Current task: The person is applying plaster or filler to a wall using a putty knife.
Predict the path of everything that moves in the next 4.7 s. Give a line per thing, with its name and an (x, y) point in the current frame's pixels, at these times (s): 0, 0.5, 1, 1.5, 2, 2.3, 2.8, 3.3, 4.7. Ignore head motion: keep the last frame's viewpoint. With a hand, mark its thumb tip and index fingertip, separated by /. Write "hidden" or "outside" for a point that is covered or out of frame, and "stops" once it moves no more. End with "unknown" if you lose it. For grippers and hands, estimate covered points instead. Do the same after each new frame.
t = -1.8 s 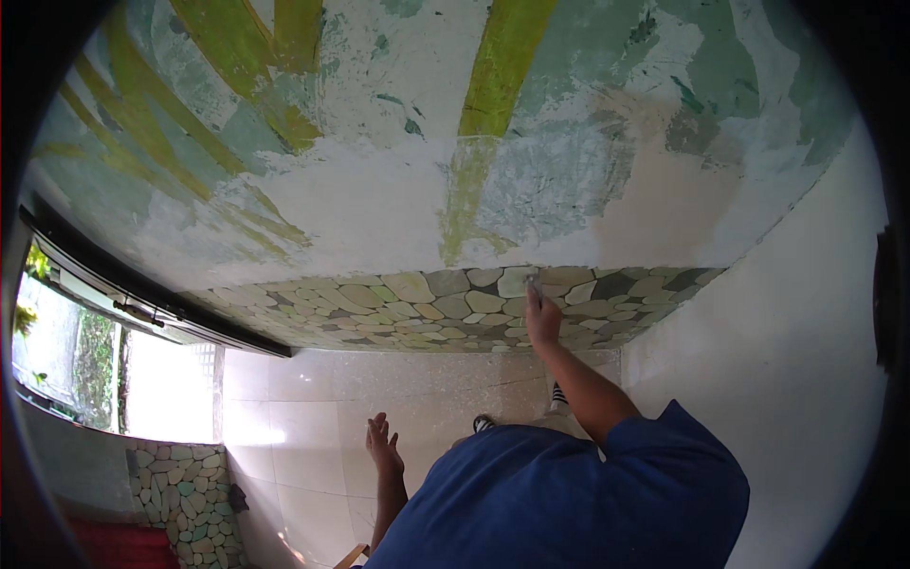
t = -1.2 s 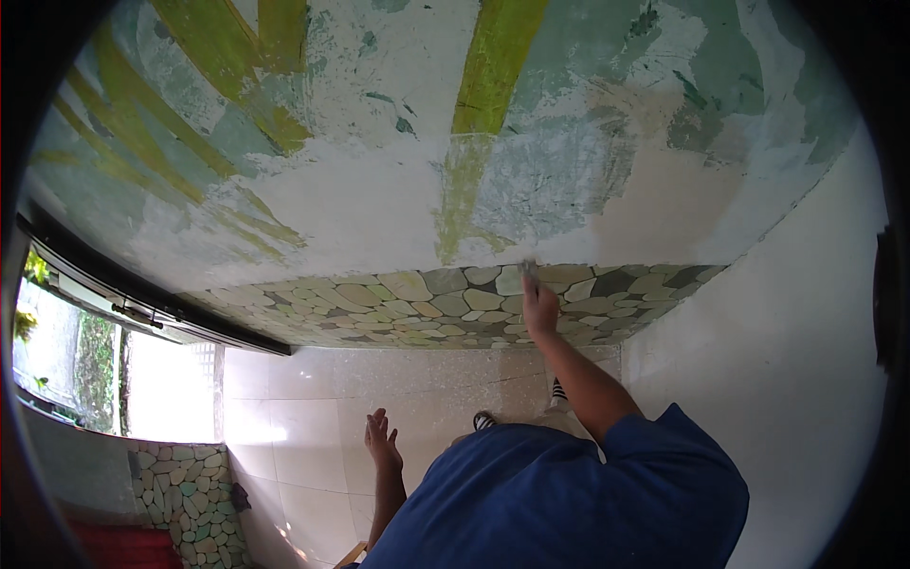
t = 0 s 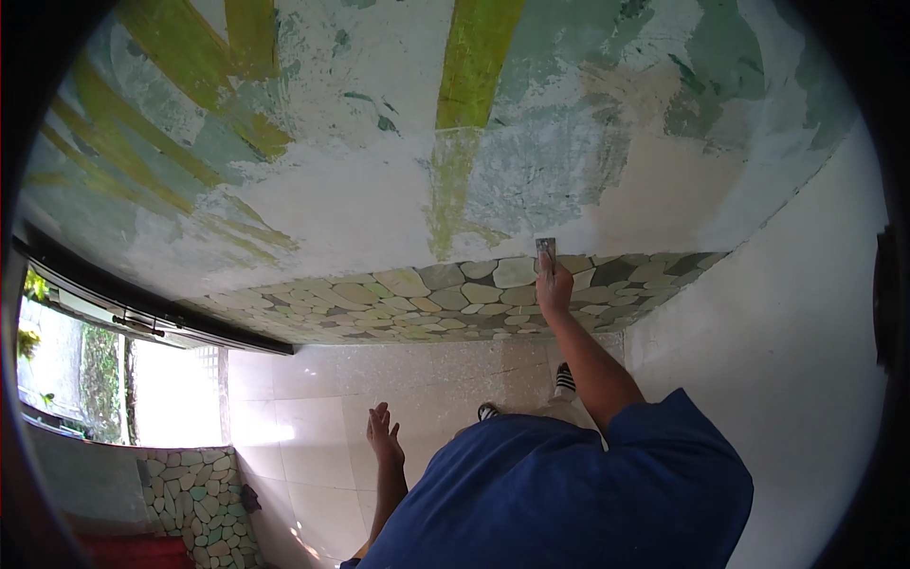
metal putty knife with dark handle: (547, 260) (551, 255) (540, 232) (526, 275) (527, 284) (523, 265) (529, 276) (530, 276) (500, 245)
left hand: (371, 411)/(382, 404) (374, 413)/(384, 405) (374, 417)/(385, 410) (373, 427)/(383, 419) (368, 424)/(379, 416) (369, 424)/(380, 415) (364, 432)/(374, 424) (363, 428)/(373, 421) (366, 436)/(376, 426)
right hand: (547, 257)/(541, 275) (546, 252)/(547, 271) (533, 233)/(536, 245) (520, 273)/(525, 288) (522, 273)/(523, 285) (518, 262)/(518, 278) (523, 271)/(522, 288) (526, 273)/(528, 285) (494, 246)/(498, 258)

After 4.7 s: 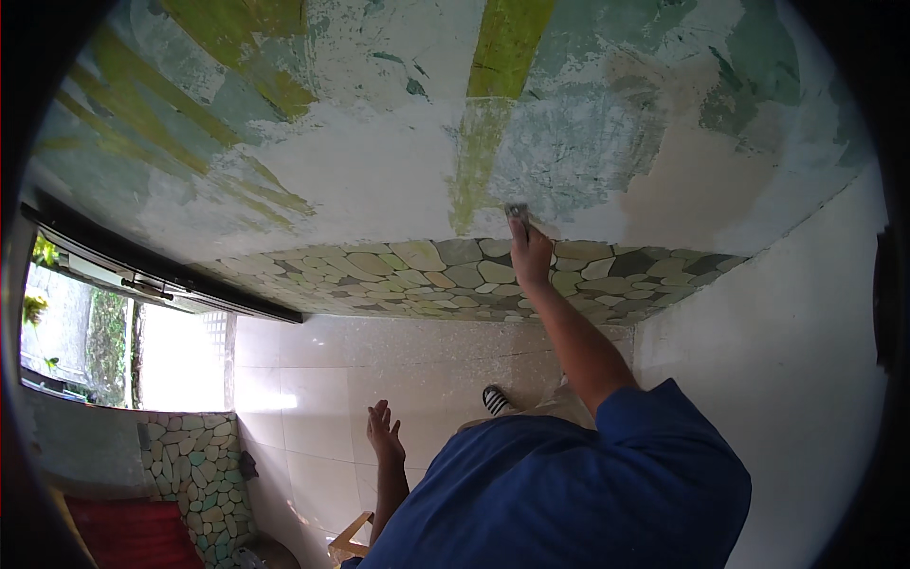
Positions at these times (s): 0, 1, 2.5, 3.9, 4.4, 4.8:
metal putty knife with dark handle: (520, 225) (521, 225) (538, 279) (550, 283) (544, 275) (538, 276)
right hand: (514, 225)/(518, 238) (517, 223)/(520, 240) (529, 265)/(534, 280) (543, 270)/(546, 282) (540, 260)/(542, 273) (532, 267)/(535, 280)

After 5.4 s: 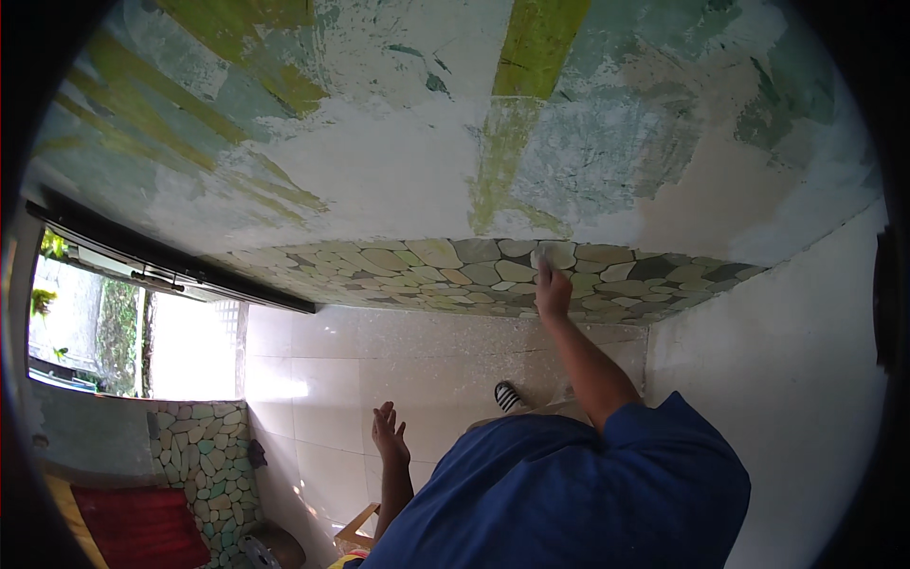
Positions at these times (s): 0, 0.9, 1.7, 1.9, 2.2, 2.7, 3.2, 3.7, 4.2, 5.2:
metal putty knife with dark handle: (545, 267) (543, 275) (544, 261) (543, 282) (541, 259) (528, 252) (522, 250) (527, 259) (514, 259) (539, 269)
right hand: (541, 257)/(543, 270) (539, 269)/(540, 276) (540, 255)/(541, 270) (535, 276)/(540, 284) (533, 259)/(536, 267) (521, 250)/(522, 258) (513, 249)/(516, 258) (521, 258)/(527, 268) (508, 254)/(514, 256) (535, 261)/(536, 276)

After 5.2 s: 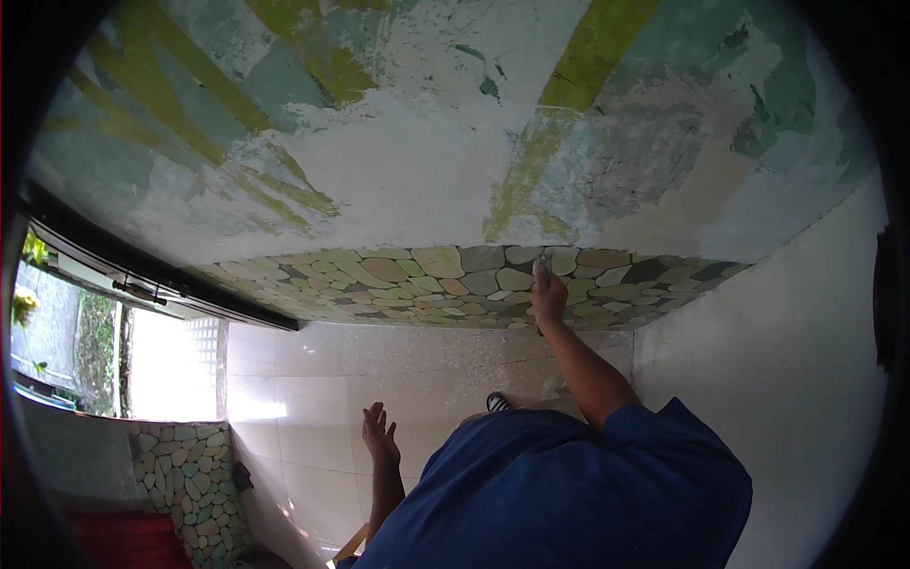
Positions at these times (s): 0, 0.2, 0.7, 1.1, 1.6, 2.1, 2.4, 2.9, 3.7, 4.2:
metal putty knife with dark handle: (542, 276) (544, 281) (538, 270) (543, 287) (543, 278) (539, 256) (542, 287) (539, 282) (543, 279) (547, 285)

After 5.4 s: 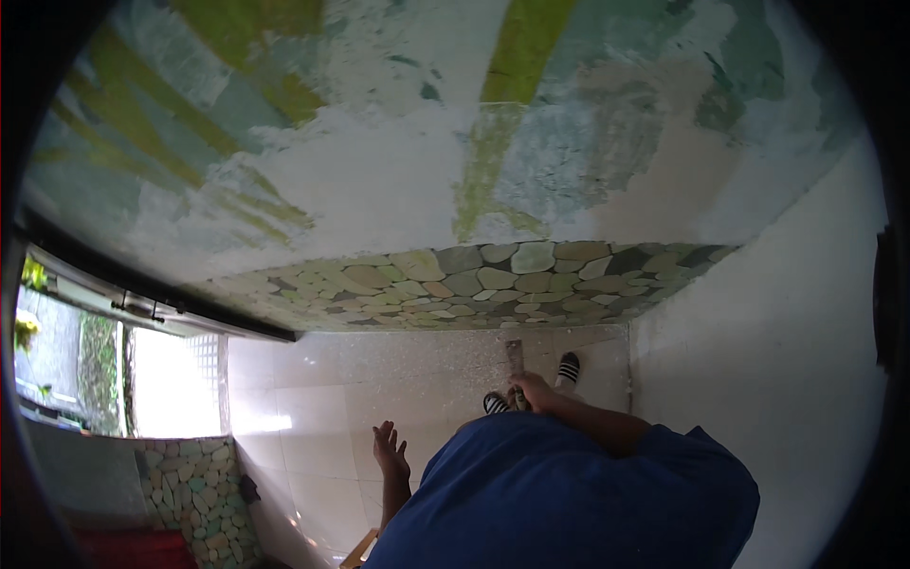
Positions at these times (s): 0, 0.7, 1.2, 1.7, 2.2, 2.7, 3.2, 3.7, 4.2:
metal putty knife with dark handle: (518, 374) (609, 331) (657, 318) (656, 318) (651, 321) (645, 241) (654, 229) (662, 211) (663, 193)
left hand: (374, 427)/(386, 420) (498, 248)/(460, 225) (652, 236)/(626, 191) (656, 240)/(637, 193) (517, 174)/(470, 138) (419, 178)/(371, 159) unknown
right hand: (512, 370)/(509, 379) (615, 324)/(606, 330) (663, 315)/(654, 318) (662, 313)/(655, 314) (654, 307)/(649, 314) (643, 231)/(639, 251) (652, 216)/(647, 239) (658, 199)/(651, 225) (659, 181)/(652, 207)

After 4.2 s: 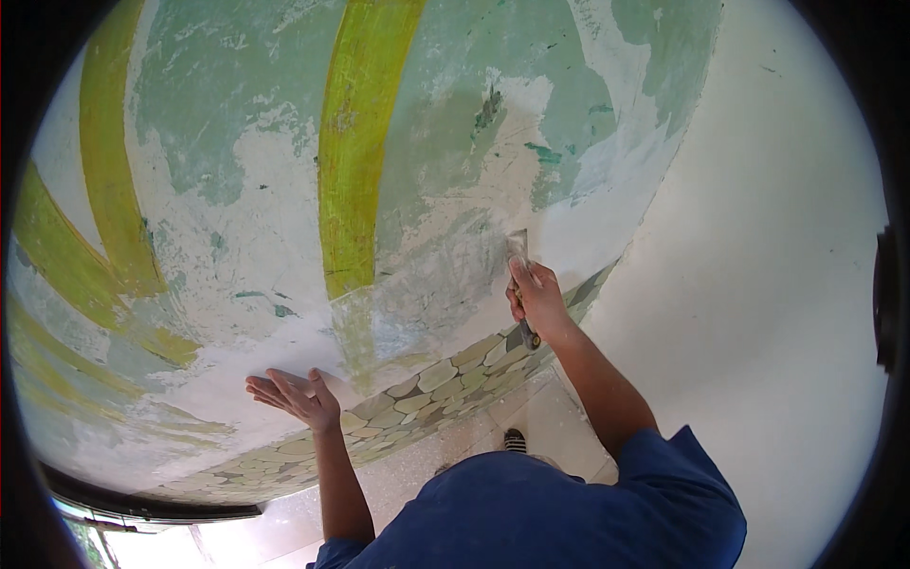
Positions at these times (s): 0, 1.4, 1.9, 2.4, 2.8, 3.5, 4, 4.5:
metal putty knife with dark handle: (522, 279) (529, 281) (530, 295) (538, 288) (532, 289) (542, 315) (540, 281) (522, 259)
left hand: (310, 372)/(265, 370) (322, 472)/(289, 463) (351, 468)/(318, 458) (360, 482)/(327, 475) (365, 482)/(332, 474) (371, 485)/(338, 478) (376, 496)/(344, 490) (391, 494)/(359, 489)
right hand: (514, 271)/(517, 296) (529, 264)/(527, 293) (529, 269)/(527, 299) (533, 267)/(534, 296) (529, 261)/(529, 293) (532, 282)/(538, 311) (529, 252)/(535, 285) (511, 233)/(521, 270)

